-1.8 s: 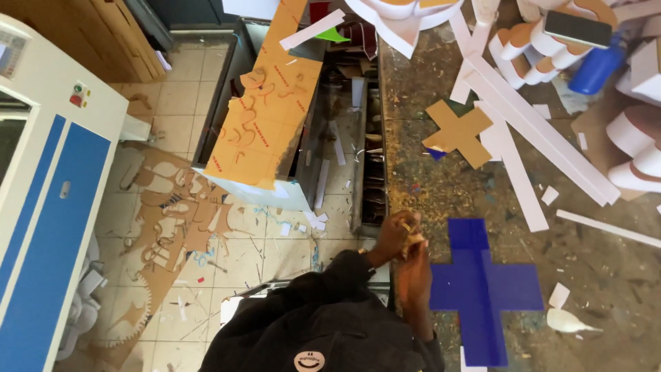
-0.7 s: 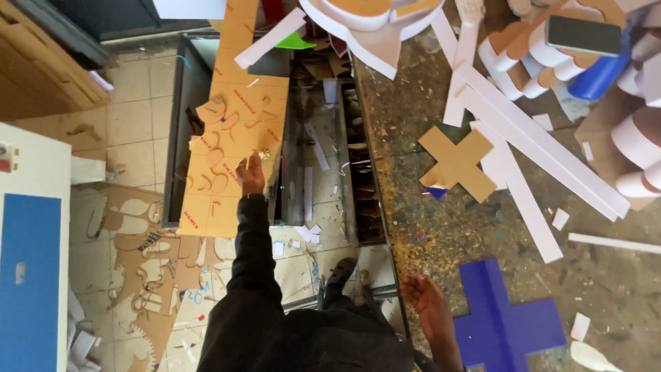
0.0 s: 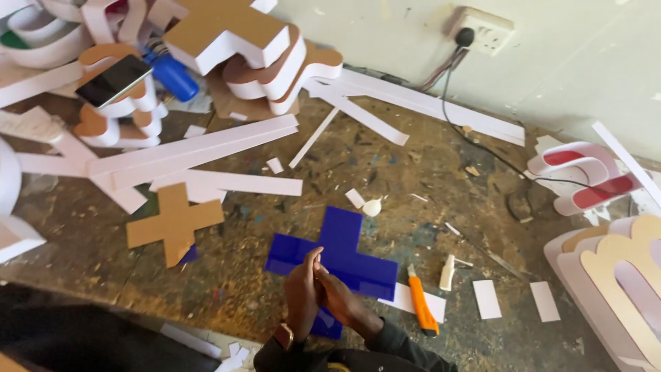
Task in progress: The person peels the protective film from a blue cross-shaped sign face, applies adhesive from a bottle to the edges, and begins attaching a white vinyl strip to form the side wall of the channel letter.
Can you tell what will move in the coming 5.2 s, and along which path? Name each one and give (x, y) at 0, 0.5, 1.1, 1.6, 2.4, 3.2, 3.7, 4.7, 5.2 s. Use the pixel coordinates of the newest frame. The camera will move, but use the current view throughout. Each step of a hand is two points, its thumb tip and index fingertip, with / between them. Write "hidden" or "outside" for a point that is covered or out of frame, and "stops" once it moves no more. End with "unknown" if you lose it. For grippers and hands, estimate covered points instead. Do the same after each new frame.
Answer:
long white vinyl strip: (423, 101) (423, 101) (451, 111) (488, 125) (499, 190) (525, 204) (324, 214) (89, 250) (84, 232)
left hand: (319, 268)/(320, 249) (383, 253)/(385, 261) (419, 268)/(417, 265) (433, 279)/(440, 272) (480, 221)/(444, 207) (551, 247)/(551, 213) (374, 357)/(400, 285) (40, 249)/(23, 225) (312, 289)/(312, 276)
right hand: (316, 267)/(308, 270) (474, 138)/(472, 142) (492, 129)/(502, 112) (530, 144)/(547, 124) (553, 337)/(578, 368) unknown

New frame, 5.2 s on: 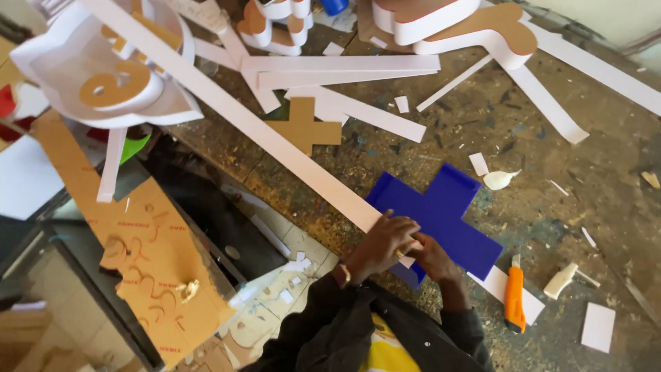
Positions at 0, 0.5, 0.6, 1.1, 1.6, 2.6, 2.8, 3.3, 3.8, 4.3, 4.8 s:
blue cross-shaped sign face: (432, 220) (432, 220) (432, 220) (432, 220) (432, 220) (432, 220) (432, 220) (422, 241) (428, 241) (413, 227) (410, 225)
long white vinyl strip: (243, 122) (280, 136) (298, 148) (287, 127) (291, 139) (299, 150) (309, 143) (311, 141) (305, 143) (306, 131) (310, 147)
orange utility knife: (514, 296) (514, 296) (514, 296) (514, 296) (514, 296) (514, 296) (524, 278) (563, 294) (532, 276) stops
short white rectangular strip: (506, 292) (506, 292) (506, 292) (506, 292) (506, 292) (506, 292) (509, 288) (556, 284) (566, 292) stops
small spray bottle with long nozzle: (560, 281) (560, 281) (560, 281) (560, 281) (560, 281) (560, 281) (560, 281) (592, 290) (600, 294) stops
left hand: (416, 241)/(419, 230) (315, 134)/(315, 138) (294, 114)/(292, 114) (455, 235)/(443, 232) (466, 257)/(454, 242) (437, 239)/(450, 232) (447, 242)/(461, 237) (441, 245)/(457, 237) (451, 231)/(460, 229) (471, 222)/(468, 219) (472, 222)/(468, 218)
right hand: (394, 244)/(393, 230) (444, 269)/(441, 256) (457, 278)/(454, 263) (455, 252)/(447, 245) (439, 246)/(437, 240) (455, 269)/(474, 248) (482, 282)/(513, 266) (543, 279)/(555, 275) (436, 280)/(441, 262) (419, 264)/(424, 251) (420, 260)/(425, 247)

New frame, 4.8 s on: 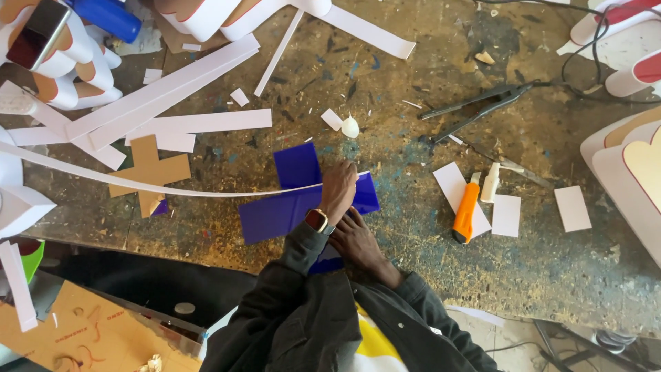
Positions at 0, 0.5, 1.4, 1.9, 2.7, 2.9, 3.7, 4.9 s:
long white vinyl strip: (155, 189) (167, 184) (170, 178) (156, 168) (183, 151) (194, 143) (195, 141) (199, 152)
short white rectangular strip: (460, 199) (459, 193) (443, 142) (369, 201) (373, 188) (371, 188) (371, 187) (376, 191)
right hand: (322, 238)/(322, 224) (435, 192)/(457, 175) (446, 154)/(466, 126) (362, 189)/(374, 182) (376, 208)/(376, 190) (376, 210)/(375, 190) (376, 207)/(374, 188) (378, 202)/(377, 190)

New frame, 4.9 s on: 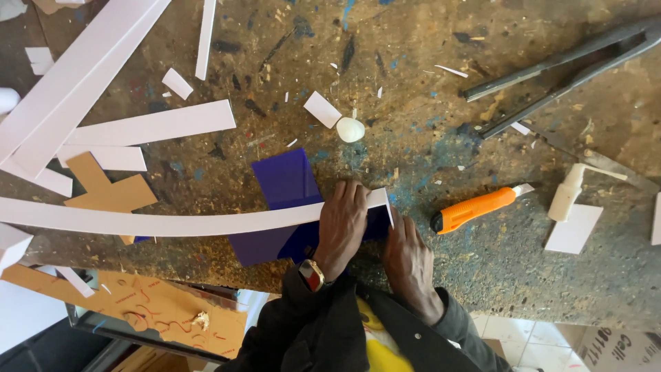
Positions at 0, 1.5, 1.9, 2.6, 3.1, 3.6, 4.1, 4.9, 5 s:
long white vinyl strip: (145, 225) (166, 212) (173, 209) (165, 209) (161, 211) (148, 222) (119, 250) (111, 231) (121, 227)
short white rectangular strip: (389, 210) (392, 221) (383, 222) (382, 222) (390, 224) (391, 212) (512, 183) (520, 192) (520, 192)
round white glue bottle: (350, 129) (350, 129) (350, 129) (350, 129) (350, 129) (350, 129) (350, 129) (439, 208) (437, 240)
left hand: (359, 204)/(363, 199) (367, 192)/(361, 201) (363, 196)/(362, 203) (365, 198)/(362, 203) (368, 197)/(363, 199) (364, 197)/(360, 198) (358, 193)/(356, 182) (365, 173)/(366, 168) (363, 174)/(365, 171)
right hand: (392, 231)/(391, 209) (392, 230)/(391, 211) (393, 233)/(390, 212) (392, 235)/(391, 213) (394, 236)/(393, 214) (393, 230)/(392, 208) (539, 179)/(582, 181) (414, 233)/(425, 220) (423, 264)/(428, 244)

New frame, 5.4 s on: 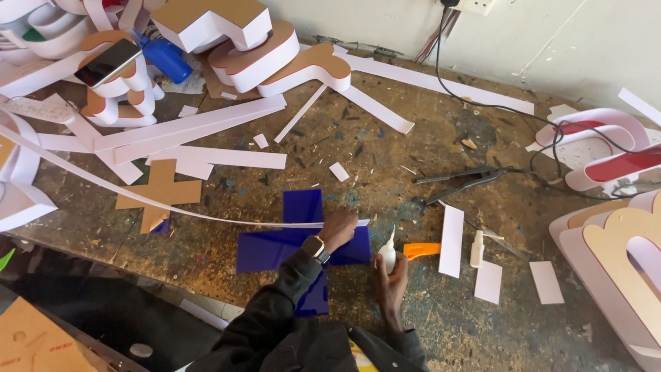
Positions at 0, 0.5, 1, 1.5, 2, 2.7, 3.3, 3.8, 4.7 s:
long white vinyl strip: (160, 205) (166, 215) (163, 219) (165, 222) (168, 220) (187, 223) (185, 217) (172, 218) (212, 189)
short white rectangular strip: (451, 241) (451, 241) (451, 241) (451, 241) (451, 241) (451, 241) (451, 241) (459, 240) (369, 240)
round white glue bottle: (387, 255) (395, 254) (393, 261) (371, 266) (369, 266) (391, 217) stops
right hand: (379, 255)/(387, 254) (387, 254)/(396, 250) (385, 260)/(395, 254) (362, 266)/(373, 260) (361, 267)/(370, 258) (386, 220)/(396, 210) (454, 251)/(469, 255) (460, 260)/(456, 265) (372, 257)/(375, 240)

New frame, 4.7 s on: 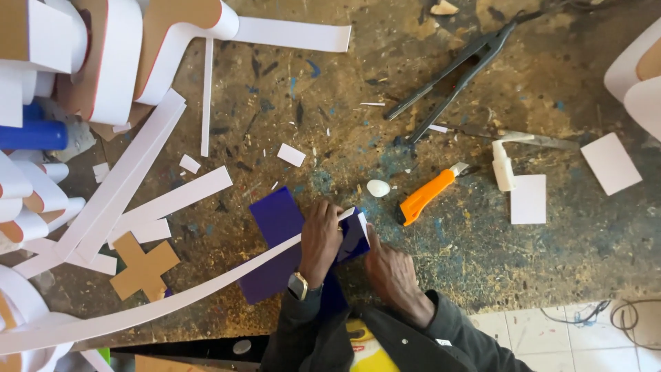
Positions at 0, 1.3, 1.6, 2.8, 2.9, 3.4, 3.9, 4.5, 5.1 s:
long white vinyl strip: (155, 309) (174, 250) (176, 250) (179, 244) stops
short white rectangular strip: (364, 226) (362, 235) (364, 236) stops
right hand: (373, 250)/(370, 224) (373, 262)/(364, 225) stops

